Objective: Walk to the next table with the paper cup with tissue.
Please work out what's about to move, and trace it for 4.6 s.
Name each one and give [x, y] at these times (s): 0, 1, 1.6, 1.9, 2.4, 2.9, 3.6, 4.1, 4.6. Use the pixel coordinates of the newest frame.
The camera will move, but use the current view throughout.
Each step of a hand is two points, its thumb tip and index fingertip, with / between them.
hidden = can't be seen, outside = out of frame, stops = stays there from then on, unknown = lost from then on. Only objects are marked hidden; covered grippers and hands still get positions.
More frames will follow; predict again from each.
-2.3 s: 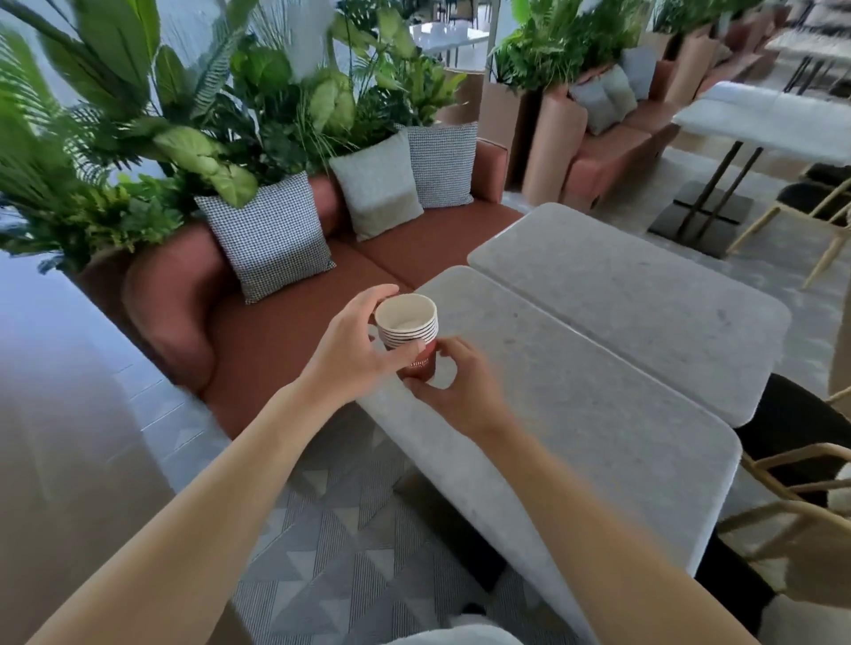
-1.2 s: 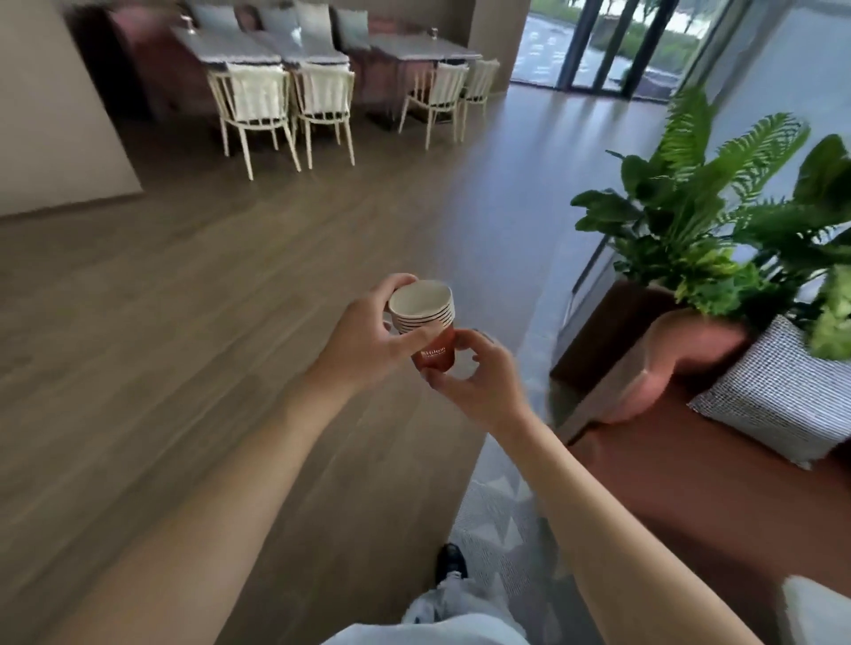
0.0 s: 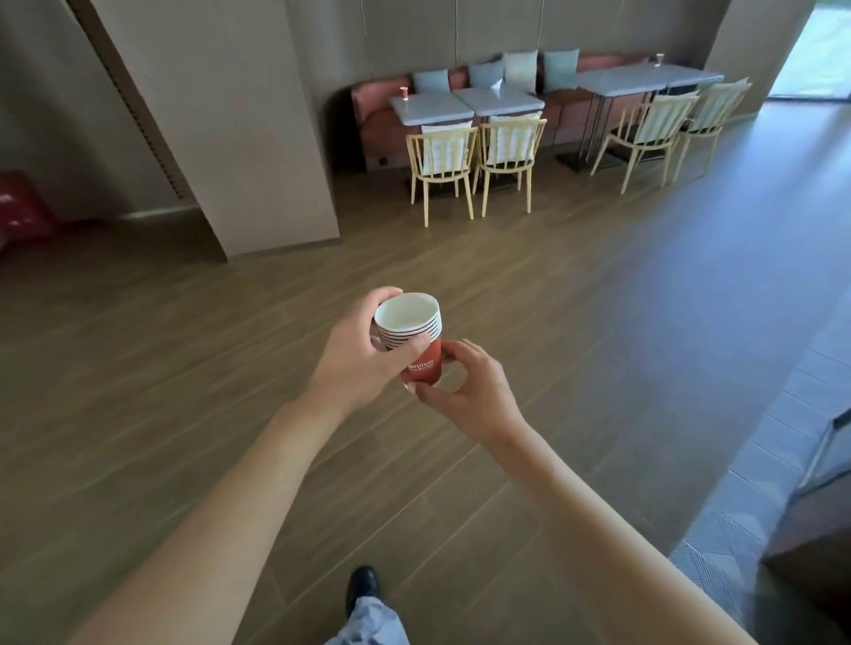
stack of red paper cups: [412, 338] [364, 202] [381, 157] [417, 136] [449, 132] [439, 117] [401, 107] [411, 88] [423, 79]
left hand: [424, 338]/[406, 292] [360, 183]/[359, 172] [381, 146]/[374, 136] [419, 123]/[411, 117] [451, 119]/[445, 118] [439, 106]/[435, 108] [399, 97]/[397, 99] [413, 77]/[407, 79] [426, 65]/[420, 72]
right hand: [413, 388]/[429, 357] [369, 234]/[381, 224] [385, 181]/[391, 172] [421, 159]/[427, 151] [448, 151]/[455, 146] [440, 132]/[447, 131] [402, 121]/[408, 119] [412, 99]/[417, 101] [422, 90]/[425, 92]

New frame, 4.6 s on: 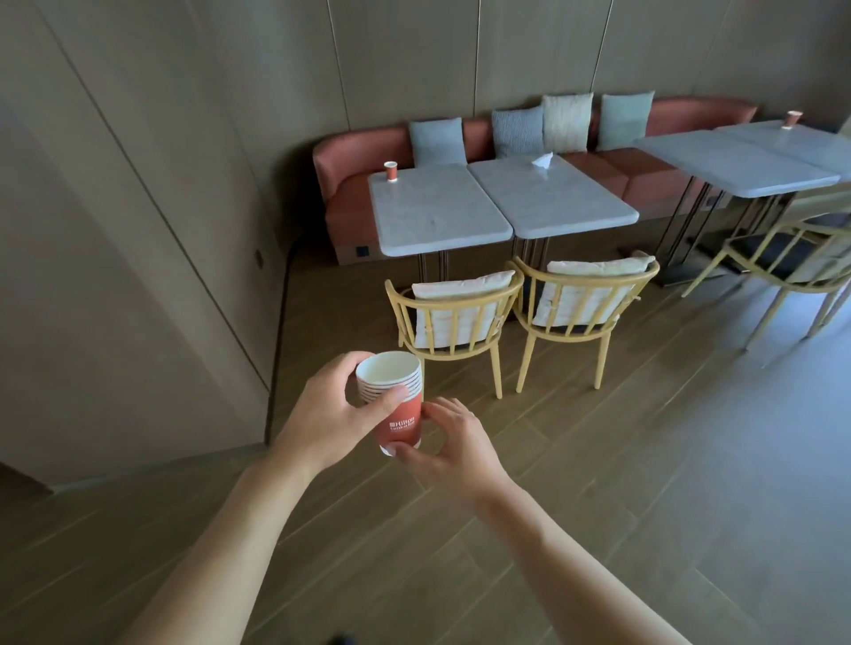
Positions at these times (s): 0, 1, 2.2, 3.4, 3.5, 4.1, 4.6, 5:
stack of red paper cups: [394, 399] [243, 254] [320, 152] [297, 128] [296, 127] [332, 118] [364, 117] [370, 119]
left hand: [403, 383]/[385, 357] [232, 238]/[238, 236] [318, 140]/[313, 135] [290, 115]/[295, 119] [290, 115]/[294, 118] [331, 112]/[330, 107] [365, 114]/[366, 106] [372, 123]/[373, 116]
right hand: [387, 443]/[404, 420] [244, 281]/[265, 270] [323, 171]/[331, 167] [297, 142]/[307, 139] [296, 142]/[306, 140] [330, 130]/[338, 128] [362, 129]/[370, 125] [376, 138]/[388, 137]

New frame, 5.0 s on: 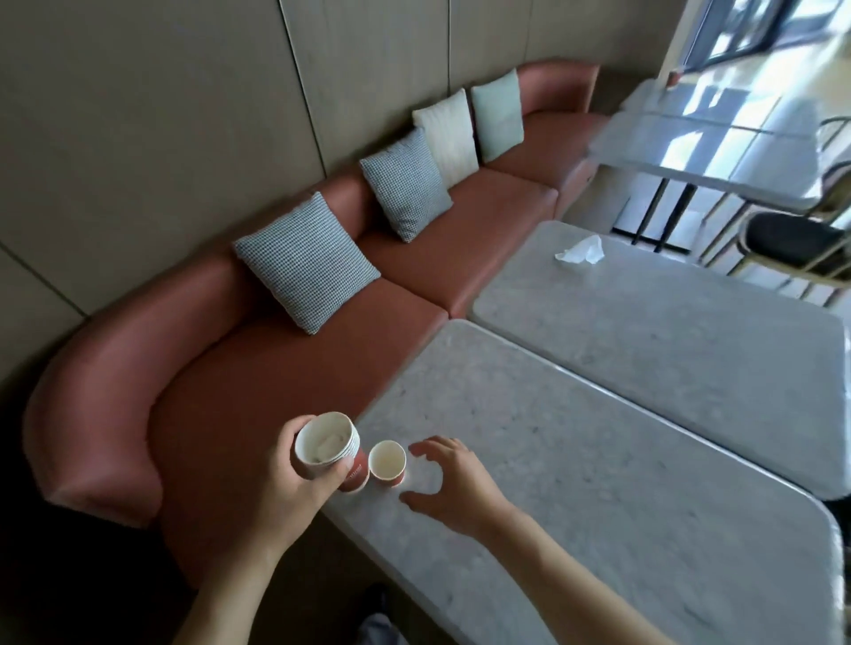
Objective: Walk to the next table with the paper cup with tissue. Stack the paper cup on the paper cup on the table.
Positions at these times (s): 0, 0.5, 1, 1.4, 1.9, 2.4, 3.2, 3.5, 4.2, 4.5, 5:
stack of red paper cups: [331, 450] [307, 414] [340, 457] [342, 463] [357, 467] [450, 524] [555, 612] [606, 622] outside [622, 643] [598, 634]
single red paper cup: [388, 464] [388, 464] [388, 464] [388, 460] [408, 478] [523, 570] outside outside outside outside outside
left hand: [356, 465]/[329, 426] [321, 436]/[304, 398] [344, 485]/[335, 445] [348, 487]/[338, 448] [363, 493]/[353, 455] [456, 557]/[443, 511] outside/[550, 592] outside/[599, 590] outside/[645, 620] outside/[621, 609] outside/[600, 609]
right hand: [399, 496]/[408, 447] [352, 470]/[382, 412] [367, 497]/[412, 444] [360, 479]/[402, 428] [402, 499]/[413, 452] [525, 600]/[530, 540] outside/[626, 628] outside/[663, 637] outside outside/[613, 635] outside/[605, 641]

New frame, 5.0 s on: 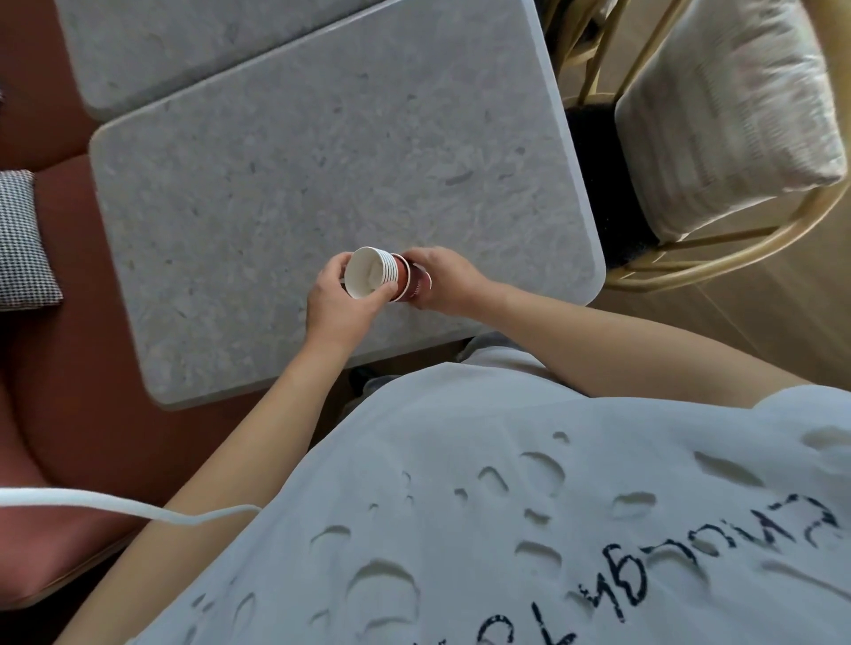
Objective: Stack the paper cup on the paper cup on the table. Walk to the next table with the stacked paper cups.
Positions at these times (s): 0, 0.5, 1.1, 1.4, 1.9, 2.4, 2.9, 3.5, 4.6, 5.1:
stack of red paper cups: [379, 275] [388, 281] [398, 282] [446, 277] [649, 254] outside hidden hidden hidden hidden
left hand: [394, 285]/[361, 259] [399, 298]/[370, 265] [409, 305]/[385, 262] [449, 308]/[442, 255] [628, 311]/[687, 201] unknown
right hand: [400, 298]/[400, 271] [403, 303]/[397, 268] [408, 307]/[408, 272] [448, 305]/[463, 267] [590, 310]/[668, 276] [691, 364]/[831, 365] unknown

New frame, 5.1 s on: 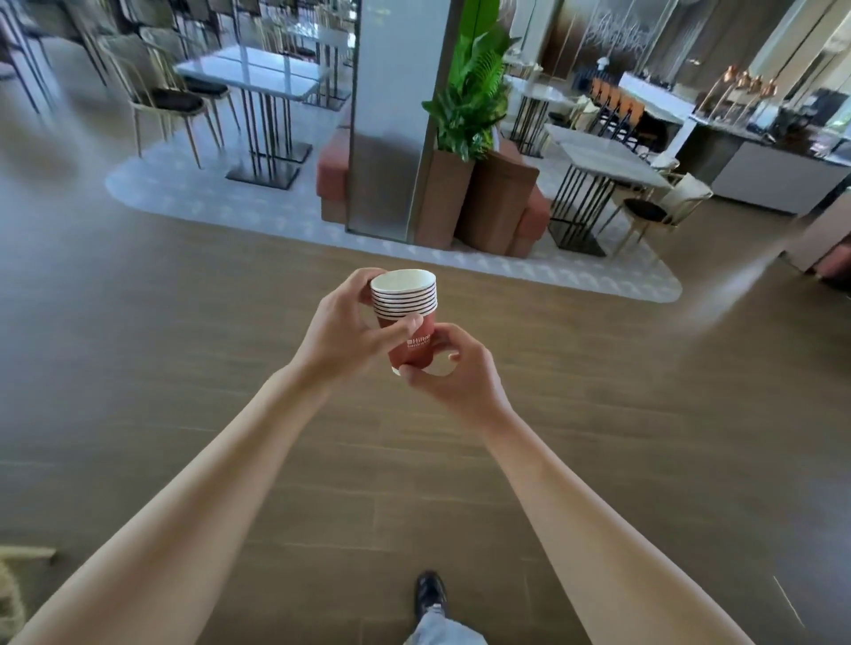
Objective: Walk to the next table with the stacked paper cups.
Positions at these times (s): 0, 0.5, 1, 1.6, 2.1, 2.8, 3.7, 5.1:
stack of red paper cups: [407, 317] [317, 223] [291, 189] [120, 155] outside outside outside outside
left hand: [414, 323]/[395, 283] [330, 220]/[299, 197] [305, 181]/[271, 168] [124, 138]/[92, 131] outside outside outside outside
right hand: [404, 371]/[417, 338] [327, 269]/[329, 241] [304, 227]/[301, 204] [143, 193]/[139, 173] outside outside outside outside

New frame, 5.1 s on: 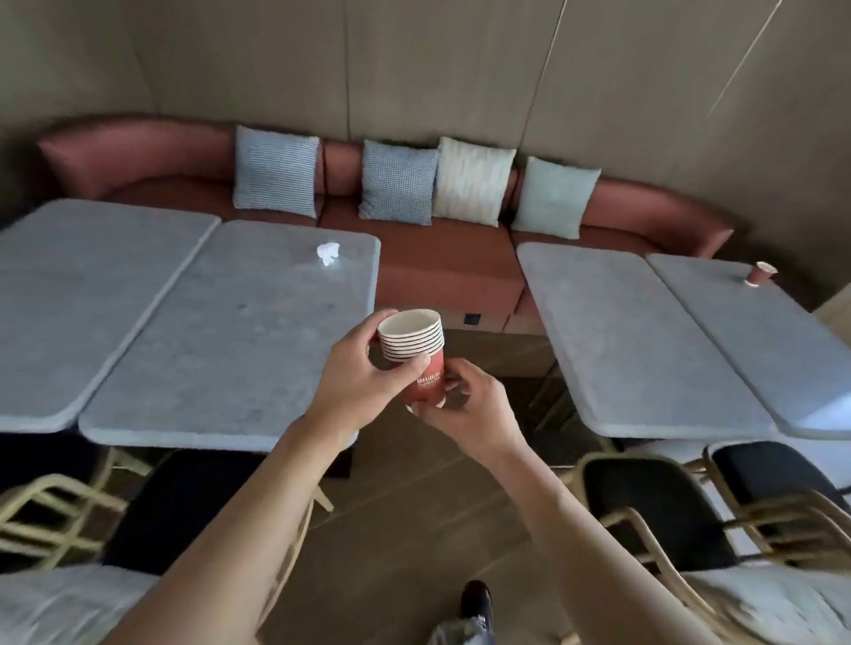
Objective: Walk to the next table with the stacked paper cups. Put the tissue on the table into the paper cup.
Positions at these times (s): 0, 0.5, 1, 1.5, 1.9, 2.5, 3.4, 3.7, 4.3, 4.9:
stack of red paper cups: [416, 355] [492, 282] [534, 255] [487, 212] [412, 180] [311, 199] [328, 256] [334, 254] stops
left hand: [427, 356]/[407, 316] [510, 277]/[488, 243] [543, 256]/[526, 224] [498, 207]/[478, 190] [420, 173]/[405, 159] [328, 190]/[296, 190] [343, 256]/[320, 256] [347, 253]/[328, 256] stops
right hand: [415, 408]/[427, 379] [488, 323]/[490, 295] [534, 286]/[535, 264] [488, 238]/[489, 226] [417, 204]/[417, 192] [328, 220]/[323, 209] [342, 250]/[326, 247] [335, 244]/[321, 238] [341, 257]/[323, 254] [336, 241]/[323, 241]

